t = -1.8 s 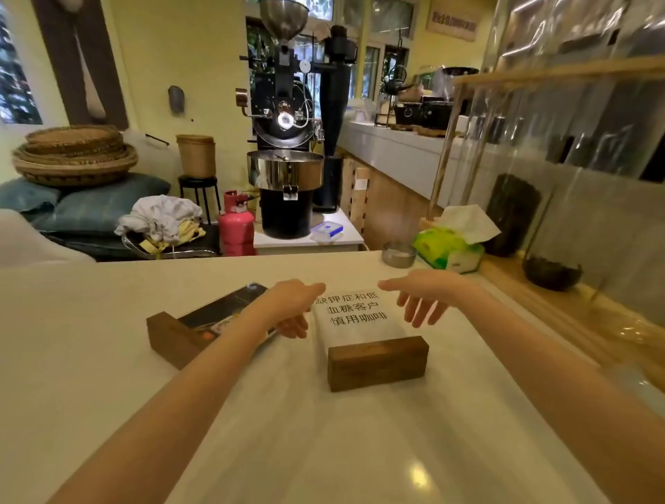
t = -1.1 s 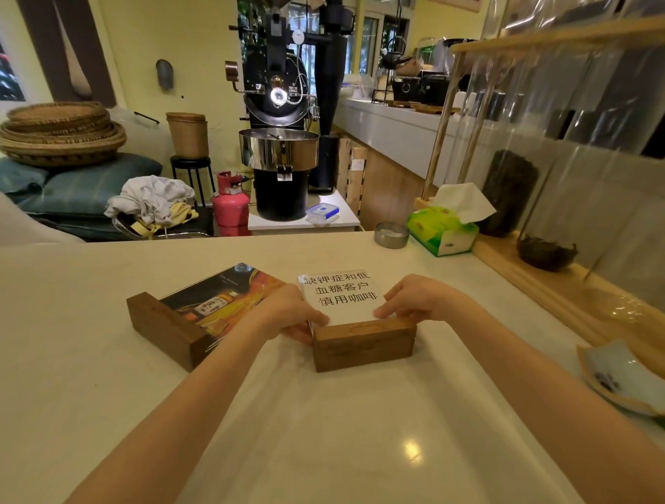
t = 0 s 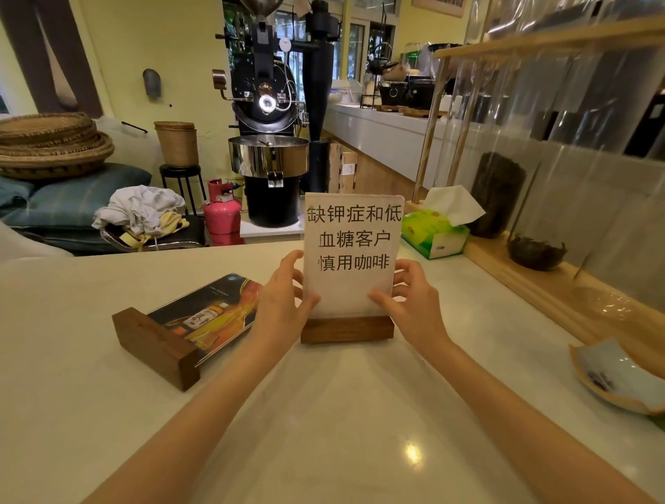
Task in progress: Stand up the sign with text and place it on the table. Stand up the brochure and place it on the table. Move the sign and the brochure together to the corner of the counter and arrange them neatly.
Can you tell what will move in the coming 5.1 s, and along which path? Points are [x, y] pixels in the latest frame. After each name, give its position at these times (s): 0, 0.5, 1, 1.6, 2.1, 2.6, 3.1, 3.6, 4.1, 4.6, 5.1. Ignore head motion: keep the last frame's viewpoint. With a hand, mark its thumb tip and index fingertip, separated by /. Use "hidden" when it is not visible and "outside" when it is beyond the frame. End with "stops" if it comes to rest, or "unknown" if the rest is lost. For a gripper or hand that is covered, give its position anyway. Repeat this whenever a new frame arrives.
white text sign with wooden base: [351, 268] [355, 278] [354, 277] [354, 277] [354, 277] [354, 277] [354, 277] [354, 277] [360, 275] [367, 276] [458, 275]
colorful brochure with wooden base: [197, 324] [197, 324] [197, 324] [198, 319] [196, 295] [209, 271] [207, 283] [215, 284] [217, 282] [256, 271] [360, 247]
left hand: [319, 294]/[303, 248] [319, 301]/[310, 270] [254, 289]/[259, 277] [202, 306]/[189, 296] [201, 286]/[193, 270] [216, 277]/[200, 242] [216, 288]/[195, 250] [243, 318]/[187, 254] [278, 329]/[206, 274] [305, 316]/[243, 261] [390, 294]/[343, 242]
right hand: [369, 289]/[389, 266] [371, 299]/[394, 271] [263, 334]/[276, 316] [209, 335]/[221, 331] [218, 314]/[233, 306] [239, 299]/[250, 286] [244, 316]/[253, 302] [350, 281]/[368, 267] [370, 303]/[375, 275] [385, 304]/[381, 275] [471, 302]/[476, 277]

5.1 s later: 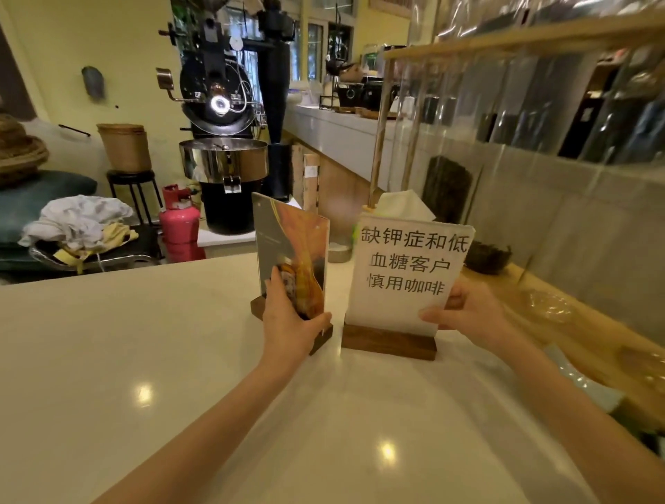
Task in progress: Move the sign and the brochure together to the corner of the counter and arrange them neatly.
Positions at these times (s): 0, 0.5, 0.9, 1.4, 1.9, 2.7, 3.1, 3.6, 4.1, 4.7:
white text sign with wooden base: [405, 288] [488, 286] [510, 284] [510, 283] [512, 281] stops
colorful brochure with wooden base: [292, 268] [379, 250] [410, 245] [428, 240] [439, 237] [445, 238] stops
left hand: [334, 313]/[282, 259] [412, 294]/[369, 244] [439, 287]/[400, 239] [456, 281]/[419, 236] [465, 279]/[428, 234] [469, 283]/[440, 243] [453, 290]/[441, 277] [450, 288]/[436, 277] [453, 286]/[442, 279] [453, 299]/[456, 281]
right hand: [418, 316]/[421, 290] [500, 316]/[505, 296] [522, 317]/[527, 300] [521, 315]/[532, 301] [523, 312]/[530, 300] [540, 235]/[556, 210] [467, 208]/[473, 204] [466, 202]/[470, 209] [468, 198]/[472, 206] [511, 221]/[514, 219]

